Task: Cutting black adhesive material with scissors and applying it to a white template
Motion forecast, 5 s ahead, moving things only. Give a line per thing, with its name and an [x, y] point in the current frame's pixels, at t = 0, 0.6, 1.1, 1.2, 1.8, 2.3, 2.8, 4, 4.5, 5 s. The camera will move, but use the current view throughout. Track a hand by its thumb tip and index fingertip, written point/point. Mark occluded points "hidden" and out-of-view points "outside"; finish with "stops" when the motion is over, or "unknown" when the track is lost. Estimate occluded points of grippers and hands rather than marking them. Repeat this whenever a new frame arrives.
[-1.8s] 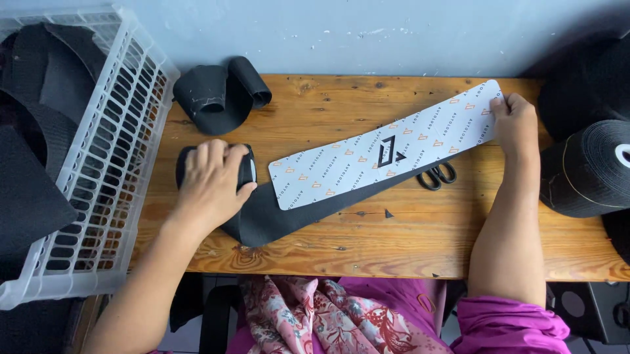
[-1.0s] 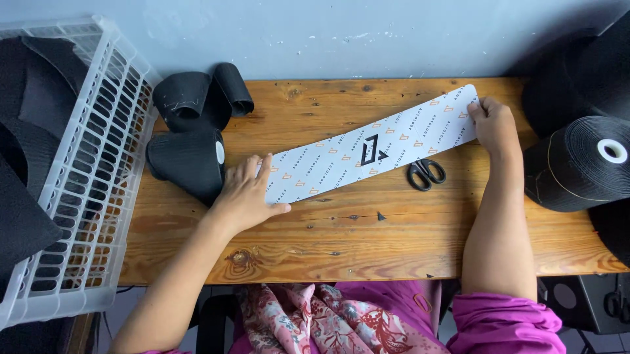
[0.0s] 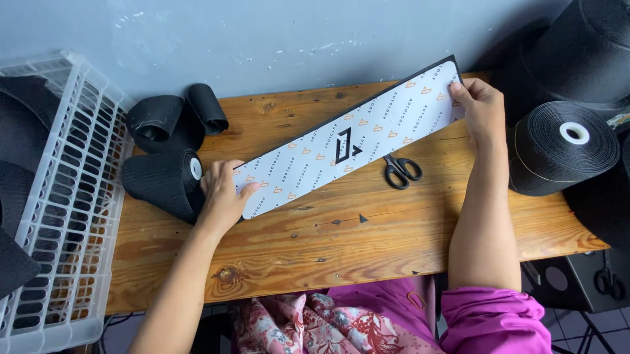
black-handled scissors: [396, 166] [396, 166] [396, 166] [396, 166] [396, 166] [396, 166] [392, 211] [382, 222] stops
left hand: [258, 184]/[242, 164] [255, 184]/[239, 165] [249, 183]/[244, 160] [249, 181]/[245, 150] [360, 113]/[356, 110] [351, 108]/[345, 102] [350, 109]/[343, 105] [354, 122]/[353, 119] stops
right hand: [451, 82]/[449, 87] [453, 76]/[451, 85] [447, 77]/[448, 82] [446, 77]/[448, 81] [460, 68]/[462, 74] [416, 163]/[426, 151] [414, 238]/[409, 215] [451, 81]/[450, 90] stops

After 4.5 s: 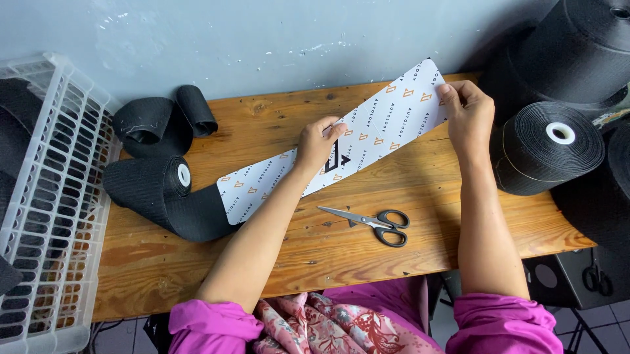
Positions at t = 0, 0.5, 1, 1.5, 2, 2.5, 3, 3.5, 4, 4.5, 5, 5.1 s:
white printed template card: [341, 150] [340, 151] [354, 145] [358, 151] [360, 146] [361, 141] [362, 140] [360, 140] [361, 140] [355, 142] stops
black material roll with unrolled strip: [148, 184] [148, 185] [151, 186] [152, 204] [160, 197] [162, 195] [164, 195] [162, 197] [163, 195] [156, 196] stops
left hand: [345, 123]/[343, 120] [344, 124]/[343, 120] [318, 144]/[319, 141] [262, 179]/[248, 192] [252, 184]/[245, 186] [252, 169]/[252, 169] [253, 168]/[253, 167] [256, 168]/[255, 169] [258, 167]/[257, 164] [254, 167]/[253, 163] stops
right hand: [442, 83]/[439, 90] [442, 81]/[440, 90] [461, 87]/[458, 92] [454, 92]/[455, 98] [451, 92]/[452, 97] [449, 94]/[452, 96] [449, 94]/[454, 97] [446, 96]/[454, 91] [428, 109]/[437, 99] [375, 121]/[412, 107] [401, 115]/[425, 107] [403, 116]/[434, 106]

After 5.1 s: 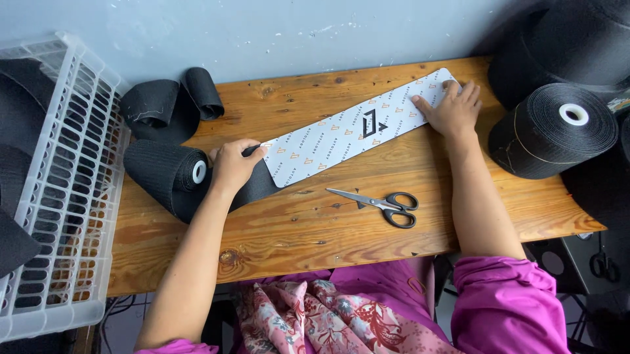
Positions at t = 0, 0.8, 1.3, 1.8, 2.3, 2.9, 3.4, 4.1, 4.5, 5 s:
white printed template card: [367, 125] [366, 126] [366, 126] [367, 125] [371, 103] [368, 101] [367, 103] [364, 129] [369, 131] [373, 131]
black material roll with unrolled strip: [167, 173] [167, 174] [168, 174] [169, 175] [165, 177] [159, 184] [159, 183] [164, 183] [176, 177] [178, 177]
left hand: [265, 148]/[262, 143] [263, 149]/[261, 145] [261, 148]/[262, 145] [260, 148]/[261, 145] [253, 142]/[252, 138] [245, 142]/[243, 138] [246, 143]/[243, 140] [258, 153]/[255, 151] [265, 152]/[258, 152] [266, 151]/[263, 155]
right hand: [415, 97]/[446, 88] [423, 99]/[448, 85] [424, 100]/[449, 84] [449, 88]/[462, 80] [491, 43]/[505, 35] [524, 27]/[555, 17] [524, 23]/[550, 16] [453, 87]/[463, 76] [455, 95]/[462, 87] [460, 95]/[470, 86]

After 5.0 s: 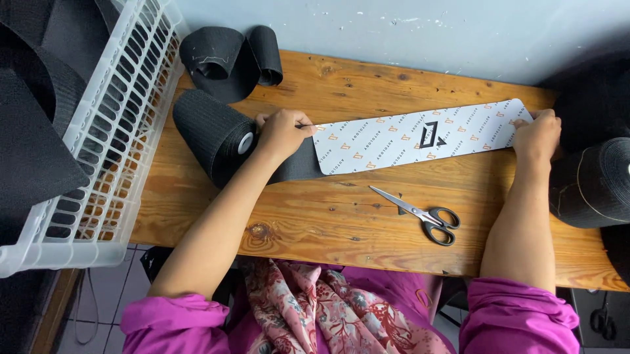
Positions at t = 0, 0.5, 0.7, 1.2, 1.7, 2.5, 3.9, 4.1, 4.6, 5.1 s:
white printed template card: [425, 136] [427, 135] [427, 134] [436, 136] [436, 133] [437, 133] [442, 140] [440, 135] stops
black material roll with unrolled strip: [216, 133] [219, 133] [221, 134] [232, 133] [236, 120] [236, 125] [237, 125] [234, 125] [229, 129] [237, 127]
left hand: [317, 129]/[312, 133] [316, 130]/[312, 134] [318, 130]/[314, 134] [324, 133]/[323, 132] [325, 134]/[323, 137] [326, 136]/[325, 137] [331, 138]/[331, 134] [330, 136]/[331, 134] [321, 139]/[311, 109] [328, 189]/[317, 175]
right hand: [518, 121]/[532, 114] [519, 119]/[526, 115] [503, 114]/[512, 107] [338, 191]/[339, 155] [338, 192]/[338, 157] [335, 188]/[344, 169] [342, 137]/[342, 125] [331, 134]/[335, 128] [328, 129]/[332, 130] [333, 126]/[337, 128]

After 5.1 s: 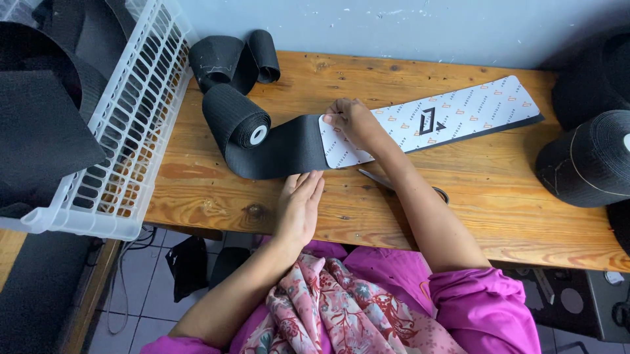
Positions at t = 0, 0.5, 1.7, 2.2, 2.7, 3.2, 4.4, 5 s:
white printed template card: [427, 120] [431, 120] [433, 121] [427, 120] [419, 117] [419, 113] [415, 118] [407, 120]
black material roll with unrolled strip: [236, 122] [237, 124] [243, 119] [247, 118] [236, 112] [236, 112] [226, 112] [215, 109]
left hand: [317, 175]/[309, 164] [332, 153]/[331, 159] [336, 188]/[341, 183] [314, 145]/[308, 128] [320, 127]/[318, 126] [316, 124]/[317, 121] [312, 122]/[309, 121] [299, 122]/[297, 118]
right hand: [324, 118]/[328, 120] [325, 116]/[329, 119] [327, 123]/[331, 124] [323, 128]/[328, 124] [324, 122]/[331, 122] [321, 119]/[327, 119] [515, 99]/[526, 84] [515, 105]/[522, 97]

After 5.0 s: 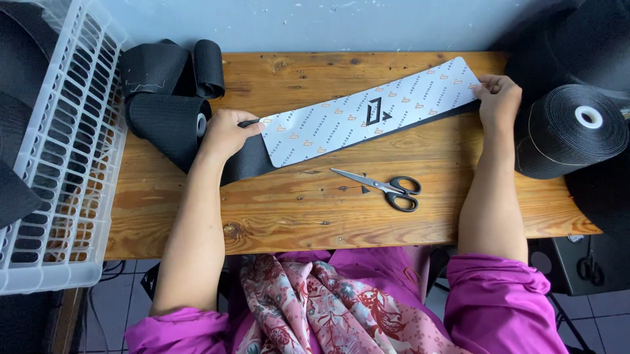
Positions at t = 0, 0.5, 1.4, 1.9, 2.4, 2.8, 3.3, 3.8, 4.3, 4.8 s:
left hand: [264, 126]/[261, 122] [258, 123]/[257, 119] [255, 120]/[254, 117] [255, 120]/[253, 117] [255, 120]/[253, 118] [255, 120]/[252, 117] [257, 119]/[254, 116] [258, 120]/[254, 117] [268, 122]/[264, 120] [278, 124]/[277, 121]
right hand: [474, 86]/[479, 78] [473, 92]/[474, 81] [468, 99]/[472, 83] [467, 97]/[470, 83] [466, 98]/[470, 86] [466, 97]/[469, 85] [474, 96]/[471, 88] [474, 96]/[468, 88] [484, 93]/[476, 90] [333, 145]/[329, 122]

